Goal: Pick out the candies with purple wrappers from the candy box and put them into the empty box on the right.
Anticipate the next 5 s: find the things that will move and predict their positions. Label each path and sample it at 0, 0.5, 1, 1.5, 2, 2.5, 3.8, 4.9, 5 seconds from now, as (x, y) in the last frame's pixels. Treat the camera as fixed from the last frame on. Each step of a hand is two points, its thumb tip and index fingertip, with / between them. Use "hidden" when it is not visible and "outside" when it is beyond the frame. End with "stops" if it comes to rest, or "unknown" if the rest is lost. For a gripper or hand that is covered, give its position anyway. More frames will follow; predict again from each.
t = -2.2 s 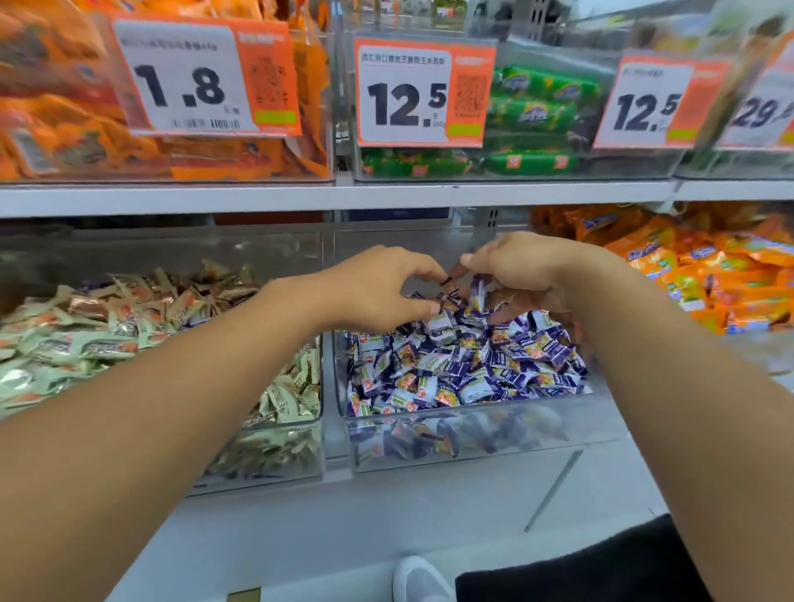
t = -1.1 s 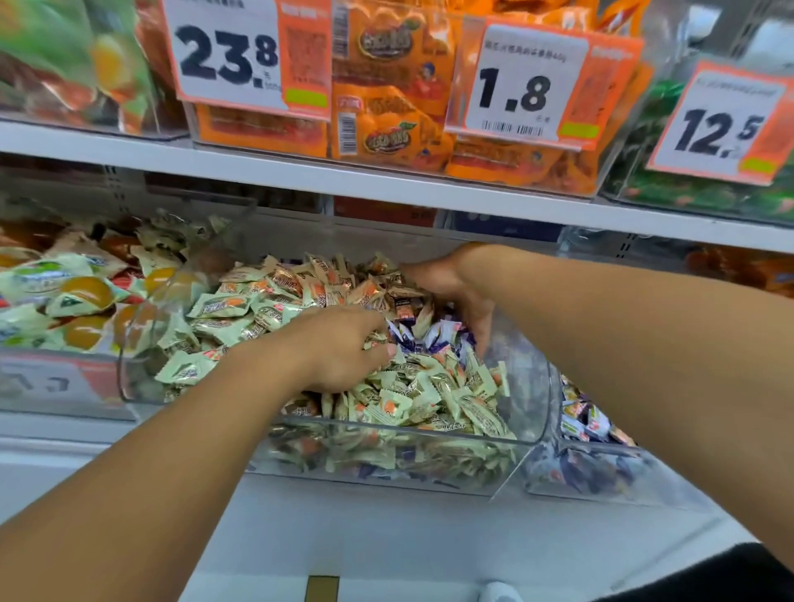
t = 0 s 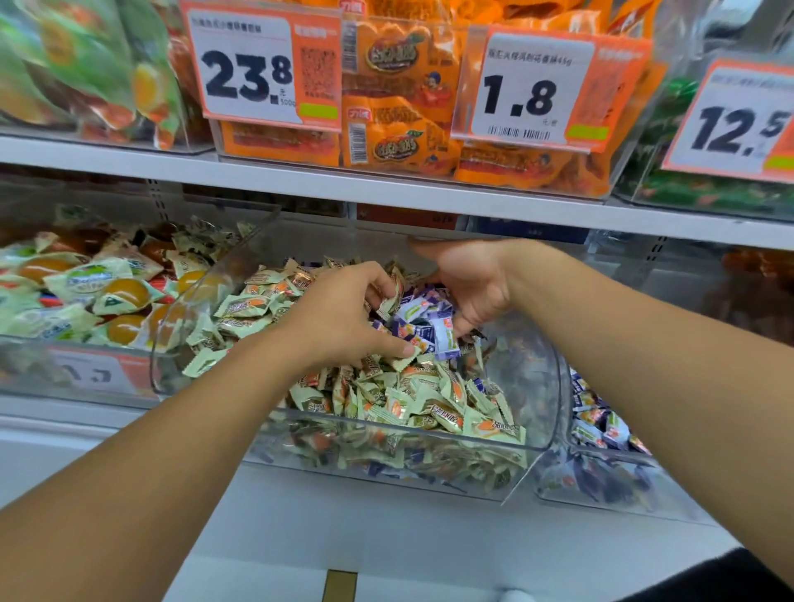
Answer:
left hand: (420, 351)/(396, 298) (375, 377)/(372, 307) (407, 368)/(401, 311) (396, 352)/(395, 335) (446, 396)/(455, 393) (410, 415)/(430, 395) (372, 396)/(364, 334) (358, 302)/(362, 296) (356, 302)/(372, 291)
right hand: (401, 243)/(401, 301) (362, 262)/(362, 308) (427, 379)/(416, 342) (484, 357)/(449, 332) (435, 317)/(437, 326) (426, 362)/(416, 331) (415, 323)/(425, 335) (427, 281)/(414, 293) (422, 274)/(420, 291)

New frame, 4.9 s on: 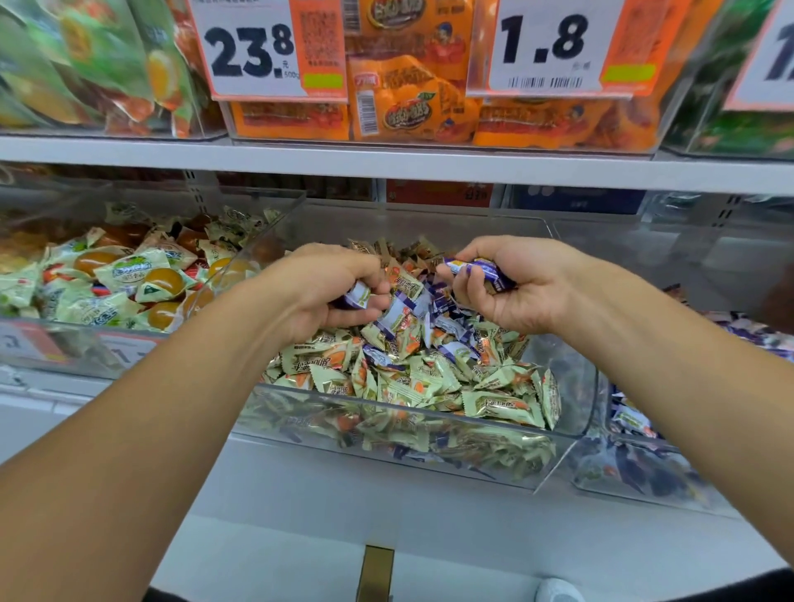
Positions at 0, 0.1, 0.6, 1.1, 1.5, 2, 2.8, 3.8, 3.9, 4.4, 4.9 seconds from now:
handful of purple-wrapped candies: (355, 297) (358, 301) (377, 324) (372, 298) (419, 299) (369, 255) (407, 285) (633, 324) hidden hidden hidden
handful of purple-wrapped candies: (481, 273) (478, 279) (469, 320) (484, 282) (467, 280) (448, 277) (464, 279) (703, 314) (708, 304) hidden hidden
left hand: (378, 283)/(382, 277) (377, 284)/(393, 271) (401, 379)/(391, 350) (395, 304)/(393, 318) (461, 316)/(402, 312) (397, 273)/(382, 260) (422, 302)/(402, 301) (700, 283)/(658, 284) (695, 280)/(672, 283) (560, 301)/(564, 287) (414, 332)/(434, 294)
right hand: (450, 259)/(437, 273) (445, 251)/(443, 270) (462, 350)/(444, 337) (449, 311)/(458, 313) (475, 356)/(504, 335) (440, 296)/(467, 299) (451, 313)/(470, 297) (714, 285)/(700, 302) (712, 283)/(699, 296) (674, 353)/(669, 360) (470, 360)/(491, 338)

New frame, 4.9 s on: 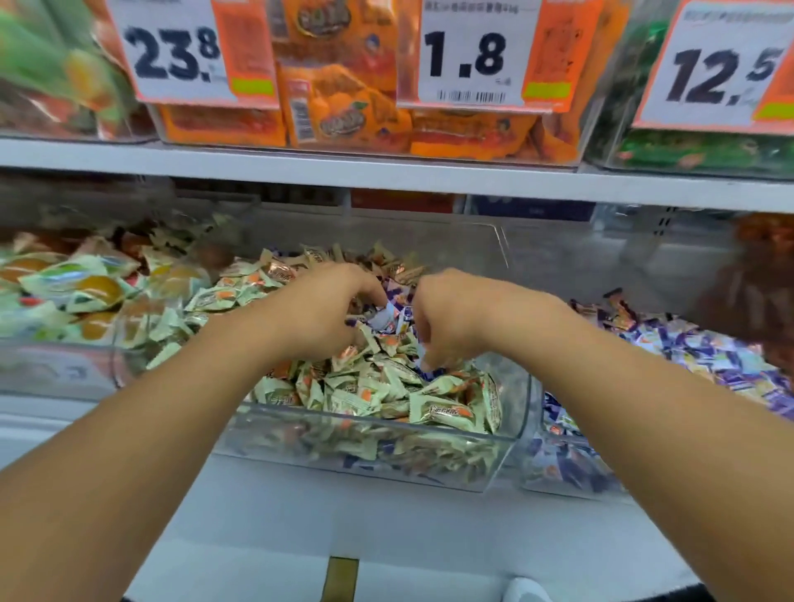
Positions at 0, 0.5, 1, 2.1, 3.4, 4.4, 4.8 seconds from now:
handful of purple-wrapped candies: hidden hidden hidden (340, 284) (345, 275) (396, 273) (578, 275)
handful of purple-wrapped candies: hidden (450, 296) hidden hidden hidden (446, 271) (635, 326)
left hand: (364, 339)/(385, 301) (398, 291)/(382, 305) (375, 322)/(352, 317) (347, 285)/(361, 279) (368, 281)/(358, 298) (412, 268)/(409, 279) (587, 274)/(569, 290)
right hand: (419, 366)/(438, 344) (436, 290)/(431, 301) (383, 319)/(420, 324) (404, 290)/(422, 300) (422, 357)/(420, 312) (437, 285)/(454, 297) (625, 304)/(603, 319)

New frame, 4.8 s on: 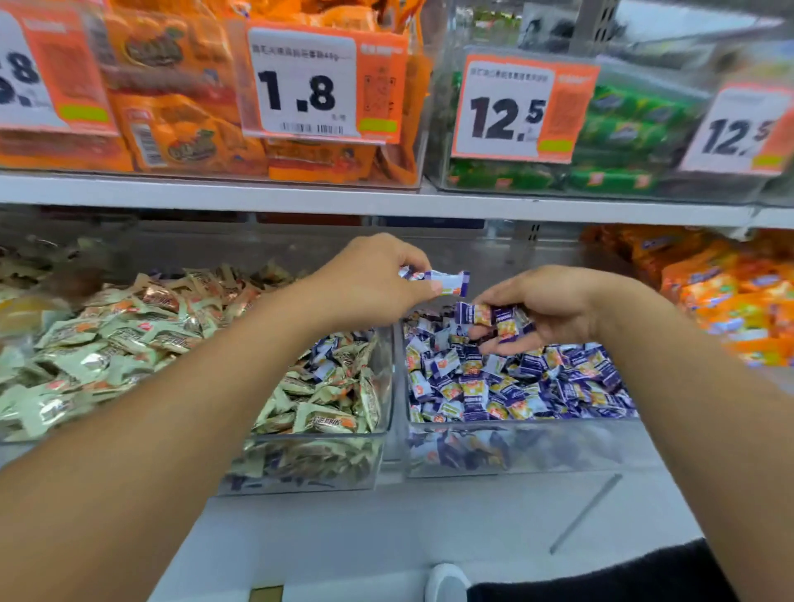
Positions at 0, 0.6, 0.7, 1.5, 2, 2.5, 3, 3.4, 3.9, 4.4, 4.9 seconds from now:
handful of purple-wrapped candies: hidden hidden hidden hidden hidden hidden hidden (240, 353) (227, 329) (223, 358) (215, 370)
left hand: (443, 279)/(432, 294) (359, 300)/(361, 293) (320, 349)/(328, 338) (262, 377)/(273, 374) (237, 337)/(229, 331) (263, 370)/(251, 340) (233, 371)/(248, 350) (265, 410)/(275, 349) (245, 346)/(253, 320) (275, 402)/(256, 378) (223, 351)/(230, 350)
right hand: (486, 302)/(473, 316) (392, 290)/(387, 293) (351, 290)/(355, 305) (259, 263)/(311, 313) (253, 261)/(260, 330) (253, 323)/(254, 337) (302, 399)/(261, 323) (311, 363)/(293, 335) (297, 387)/(270, 352) (299, 322)/(289, 333) (274, 325)/(325, 351)

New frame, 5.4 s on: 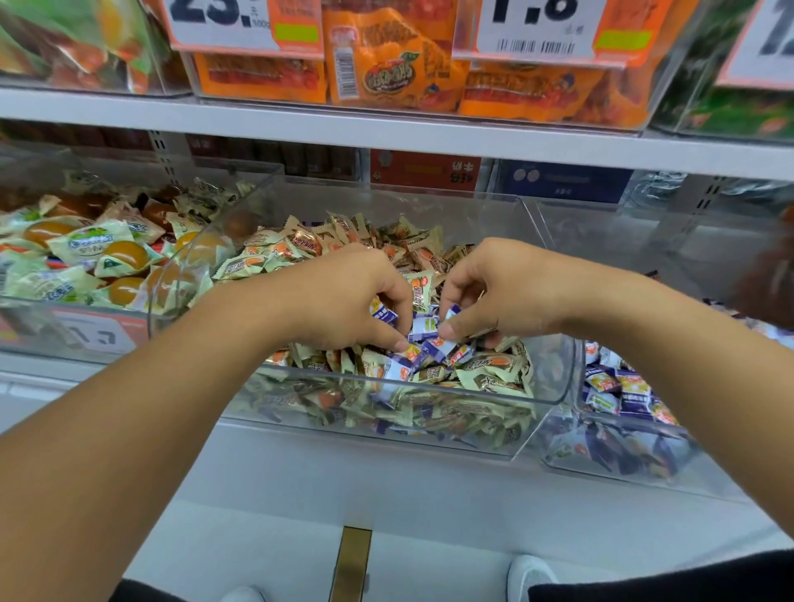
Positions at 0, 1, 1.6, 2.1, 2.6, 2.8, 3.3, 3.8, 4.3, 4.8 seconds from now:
handful of purple-wrapped candies: (383, 312) (348, 285) (388, 316) (391, 304) (460, 258) (595, 263) hidden hidden hidden hidden
handful of purple-wrapped candies: (452, 317) (418, 301) (482, 310) (485, 324) (578, 250) (683, 287) hidden hidden hidden hidden
left hand: (413, 345)/(406, 334) (404, 305)/(371, 326) (413, 353)/(408, 352) (395, 283)/(394, 291) (473, 228)/(470, 240) (620, 232)/(605, 247) (658, 278)/(684, 255) (406, 316)/(423, 304) (446, 331)/(433, 319) (422, 321)/(424, 309)
right hand: (436, 333)/(448, 325) (389, 343)/(400, 330) (455, 352)/(465, 339) (459, 361)/(452, 347) (540, 245)/(550, 257) (650, 272)/(652, 279) (697, 261)/(669, 273) (467, 269)/(496, 293) (442, 245)/(453, 258) (398, 238)/(439, 275)

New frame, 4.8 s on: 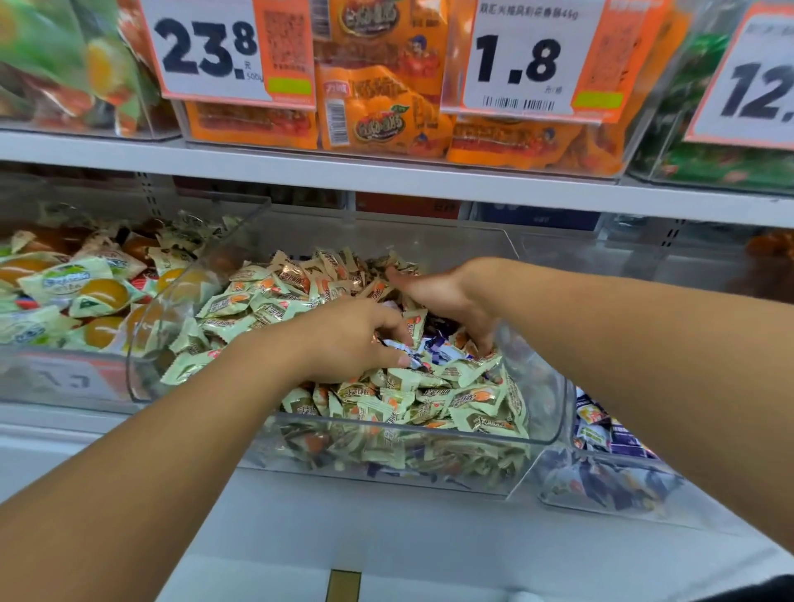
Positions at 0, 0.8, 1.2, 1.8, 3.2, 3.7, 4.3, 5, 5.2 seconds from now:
handful of purple-wrapped candies: hidden (369, 286) (365, 282) (368, 274) (349, 314) (348, 330) (362, 307) (374, 312) (375, 321)
handful of purple-wrapped candies: hidden hidden (422, 294) (452, 311) (457, 308) (454, 323) (451, 325) (459, 331) (456, 322)
left hand: (412, 356)/(414, 343) (378, 291)/(365, 310) (380, 278)/(370, 312) (380, 280)/(387, 281) (388, 332)/(381, 326) (376, 362)/(357, 357) (380, 316)/(386, 305) (406, 321)/(388, 334) (423, 346)/(398, 342)
right hand: (386, 271)/(426, 306) (407, 215)/(401, 297) (399, 342)/(386, 307) (442, 321)/(409, 318) (460, 293)/(453, 313) (408, 373)/(427, 355) (429, 310)/(436, 320) (433, 360)/(423, 349) (431, 349)/(435, 346)

